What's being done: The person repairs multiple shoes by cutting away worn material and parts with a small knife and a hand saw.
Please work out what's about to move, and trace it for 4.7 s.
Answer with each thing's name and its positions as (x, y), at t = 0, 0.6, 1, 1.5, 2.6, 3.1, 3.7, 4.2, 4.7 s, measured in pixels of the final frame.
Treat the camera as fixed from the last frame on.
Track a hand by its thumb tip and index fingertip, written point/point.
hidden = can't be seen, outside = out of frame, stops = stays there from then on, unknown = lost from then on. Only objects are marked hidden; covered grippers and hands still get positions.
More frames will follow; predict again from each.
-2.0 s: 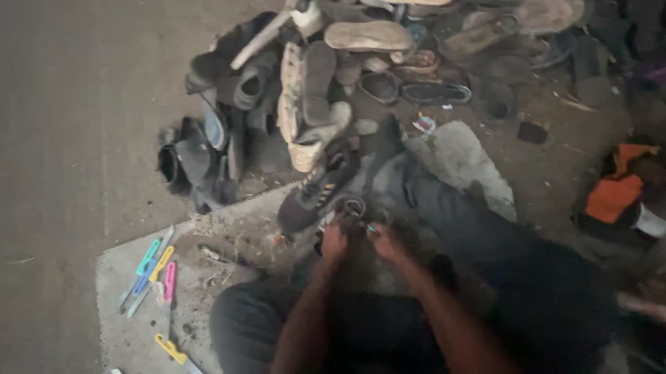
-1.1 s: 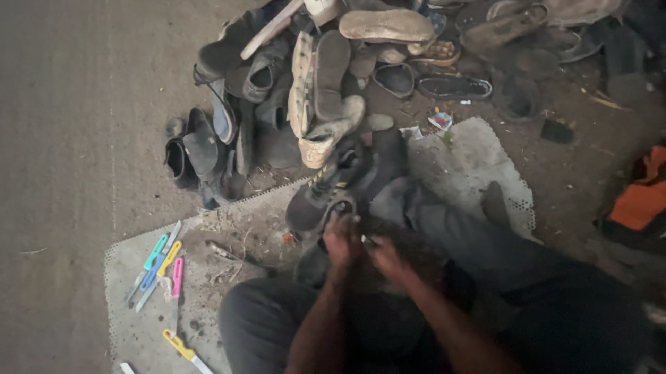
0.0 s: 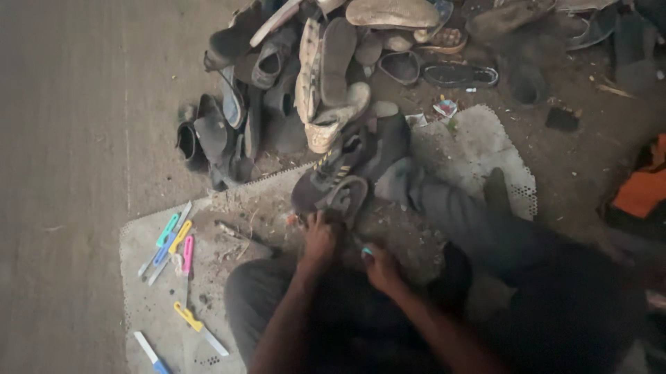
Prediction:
teal-handled knife: (365, 250) (378, 222) (370, 278) (384, 299) (375, 243) (386, 186) (542, 215) (359, 214) (364, 263)
worn dark gray shoe: (340, 208) (350, 193) (347, 204) (357, 211) (338, 211) (333, 209) (333, 202) (329, 203) (311, 218)
left hand: (336, 235)/(339, 227) (363, 222)/(362, 219) (357, 228)/(358, 224) (356, 227)/(363, 224) (325, 228)/(320, 226) (321, 224)/(320, 219) (344, 223)/(337, 216) (345, 225)/(340, 221) (327, 240)/(319, 230)
right hand: (366, 255)/(366, 249) (380, 232)/(375, 222) (374, 286)/(375, 281) (380, 307)/(383, 297) (369, 264)/(384, 238) (382, 206)/(388, 206) (481, 223)/(482, 227) (367, 221)/(363, 215) (375, 263)/(371, 262)

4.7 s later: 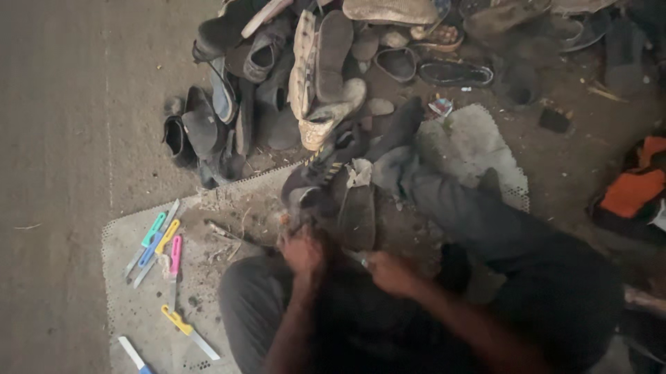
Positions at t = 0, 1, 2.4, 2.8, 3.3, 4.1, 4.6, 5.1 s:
teal-handled knife: (361, 261) (454, 233) (416, 224) (417, 220) (382, 227) (373, 240) (367, 245) hidden
dirty white sneaker: (332, 117) (332, 117) (346, 160) (350, 205) (353, 193) (350, 190) (356, 192) (380, 198)
left hand: (324, 237)/(316, 227) (403, 206)/(374, 193) (334, 214)/(338, 200) (343, 249)/(349, 227) (349, 221)/(350, 205) (339, 216)/(342, 207) (346, 224)/(348, 217) (378, 229)/(381, 229)
right hand: (372, 261)/(368, 259) (438, 243)/(440, 251) (414, 236)/(416, 248) (422, 231)/(416, 236) (390, 238)/(393, 234) (376, 248)/(376, 241) (371, 251)/(372, 247) (385, 263)/(388, 259)

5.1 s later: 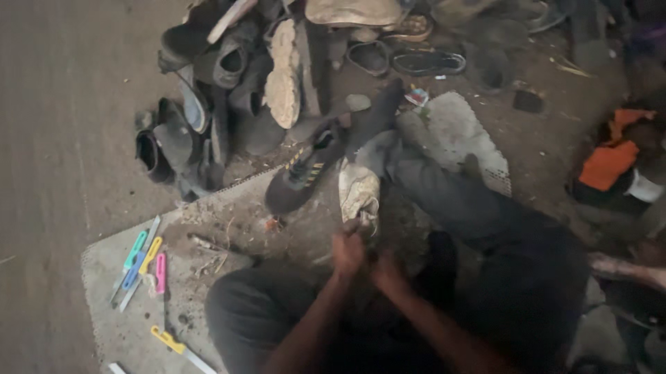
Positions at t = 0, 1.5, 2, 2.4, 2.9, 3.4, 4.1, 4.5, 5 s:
teal-handled knife: hidden (392, 266) (381, 222) (376, 232) (381, 234) (376, 260) (372, 250) (370, 215) (371, 248)
dirty white sneaker: (359, 199) (377, 204) (324, 213) (324, 217) (332, 226) (335, 227) (336, 221) (340, 211) (341, 210)
left hand: (360, 231)/(364, 230) (382, 243)/(394, 235) (359, 215)/(364, 202) (361, 210)/(363, 202) (361, 200)/(360, 196) (351, 207)/(353, 201) (358, 212)/(354, 197) (355, 195)/(344, 190) (353, 191)/(344, 198)
right hand: (372, 263)/(375, 258) (392, 272)/(387, 263) (388, 227)/(379, 223) (377, 239)/(376, 235) (381, 240)/(382, 232) (380, 266)/(379, 264) (371, 255)/(373, 251) (378, 224)/(370, 217) (373, 254)/(375, 253)

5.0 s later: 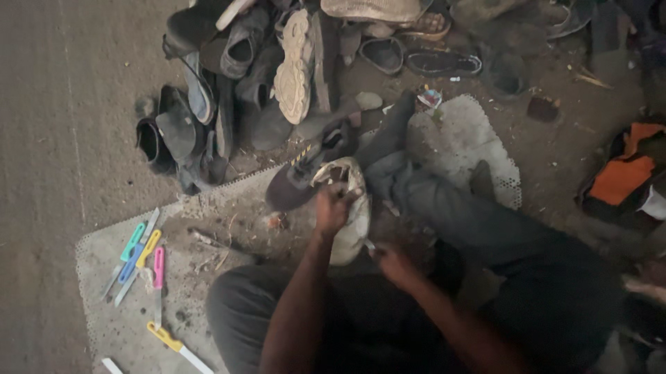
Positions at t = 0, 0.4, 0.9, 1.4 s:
teal-handled knife: (371, 247) (368, 272) (363, 268) (367, 283)
left hand: (358, 191)/(349, 197) (349, 183)/(345, 194) (345, 180)/(344, 191) (350, 198)/(342, 187)
right hand: (374, 254)/(375, 253) (369, 277)/(371, 275) (367, 284)/(366, 282) (364, 289)/(364, 281)

